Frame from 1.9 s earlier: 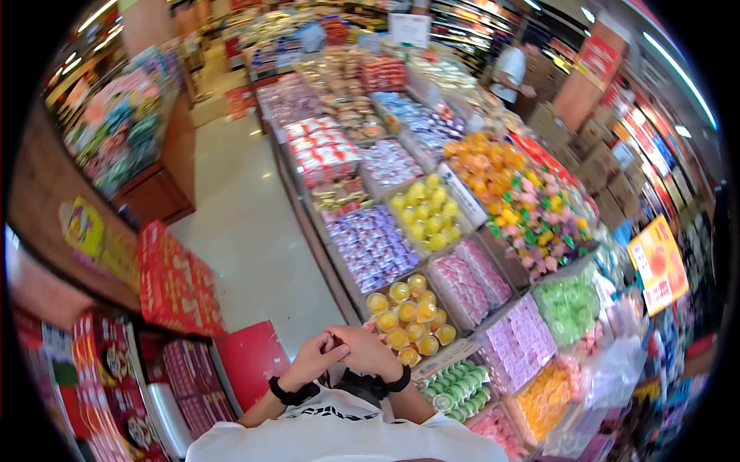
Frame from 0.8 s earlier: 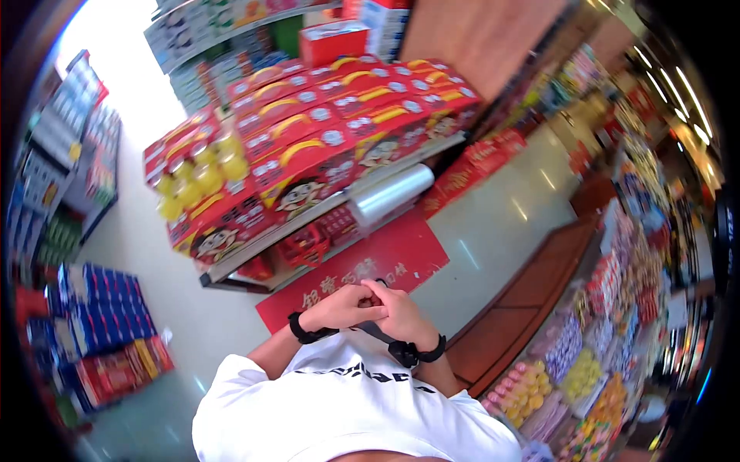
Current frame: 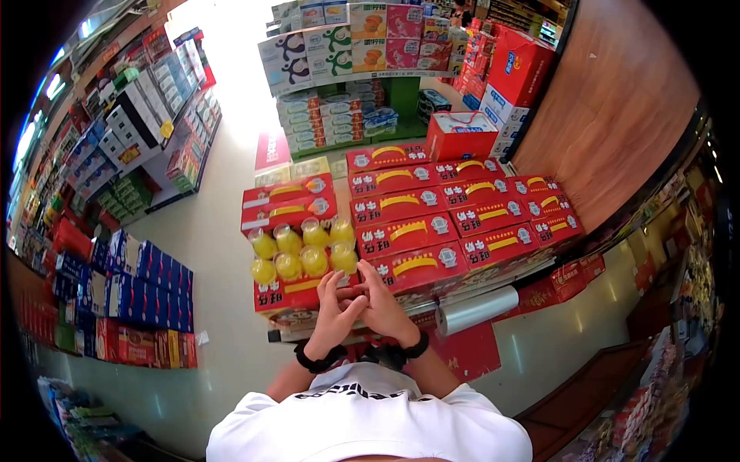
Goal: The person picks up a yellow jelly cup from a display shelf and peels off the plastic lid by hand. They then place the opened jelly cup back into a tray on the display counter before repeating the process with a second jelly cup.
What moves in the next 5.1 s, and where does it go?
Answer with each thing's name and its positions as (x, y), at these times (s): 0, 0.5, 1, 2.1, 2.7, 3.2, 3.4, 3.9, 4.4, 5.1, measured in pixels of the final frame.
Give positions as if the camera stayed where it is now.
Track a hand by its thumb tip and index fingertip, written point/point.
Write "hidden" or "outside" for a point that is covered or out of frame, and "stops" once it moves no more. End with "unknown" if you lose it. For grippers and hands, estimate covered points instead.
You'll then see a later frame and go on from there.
yellow jelly cup: (343, 259) (343, 256) (414, 319) hidden hidden outside outside outside stops
left hand: (362, 296)/(344, 271) (357, 271)/(345, 254) (413, 326)/(413, 313) (478, 460)/(474, 457) outside outside outside outside outside outside
right hand: (350, 299)/(360, 263) (344, 266)/(352, 239) (432, 322)/(435, 311) outside/(494, 457) outside outside outside outside outside outside

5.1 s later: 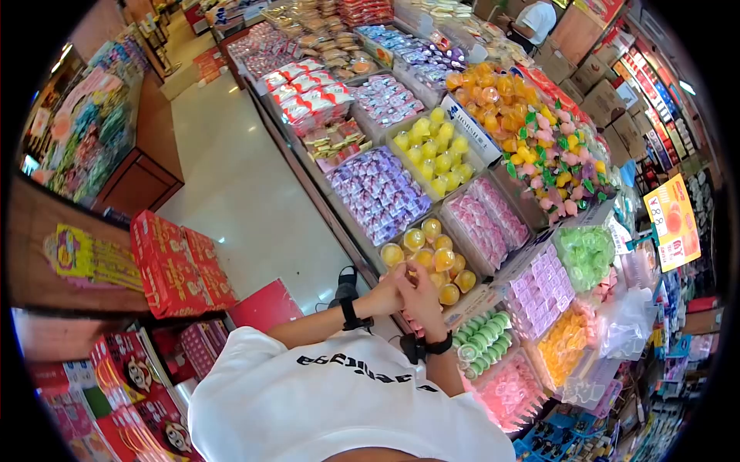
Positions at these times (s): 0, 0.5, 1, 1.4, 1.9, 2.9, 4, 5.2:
yellow jelly cup: hidden hidden outside outside outside outside (295, 371) (397, 150)
left hand: (412, 293)/(417, 269) (372, 373)/(372, 359) (309, 444)/(305, 437) outside outside outside (287, 375)/(288, 371) (400, 149)/(398, 140)
right hand: (399, 273)/(405, 262) (335, 386)/(345, 361) outside/(281, 450) outside outside outside (285, 353)/(283, 353) (410, 145)/(405, 146)

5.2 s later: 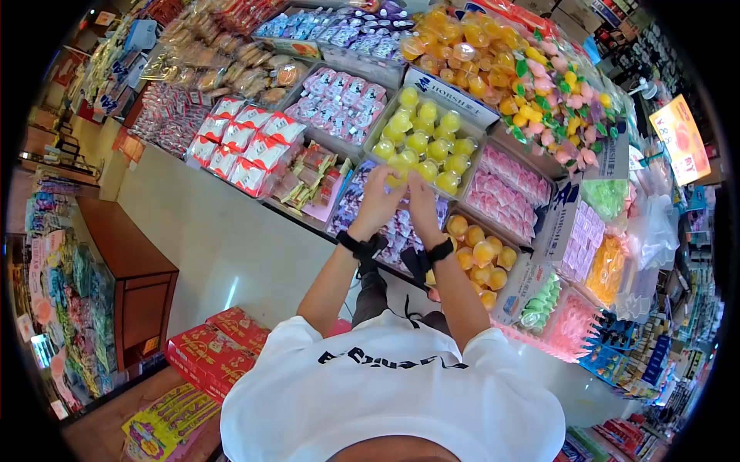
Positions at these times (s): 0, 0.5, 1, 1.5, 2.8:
yellow jelly cup: (395, 178) (389, 148) (388, 143) (388, 143) hidden
left hand: (404, 184)/(396, 173) (393, 148)/(389, 133) (376, 163)/(367, 147) (363, 334)/(362, 326) outside
right hand: (412, 171)/(402, 169) (398, 128)/(389, 134) (406, 141)/(408, 139) (460, 302)/(448, 280) outside

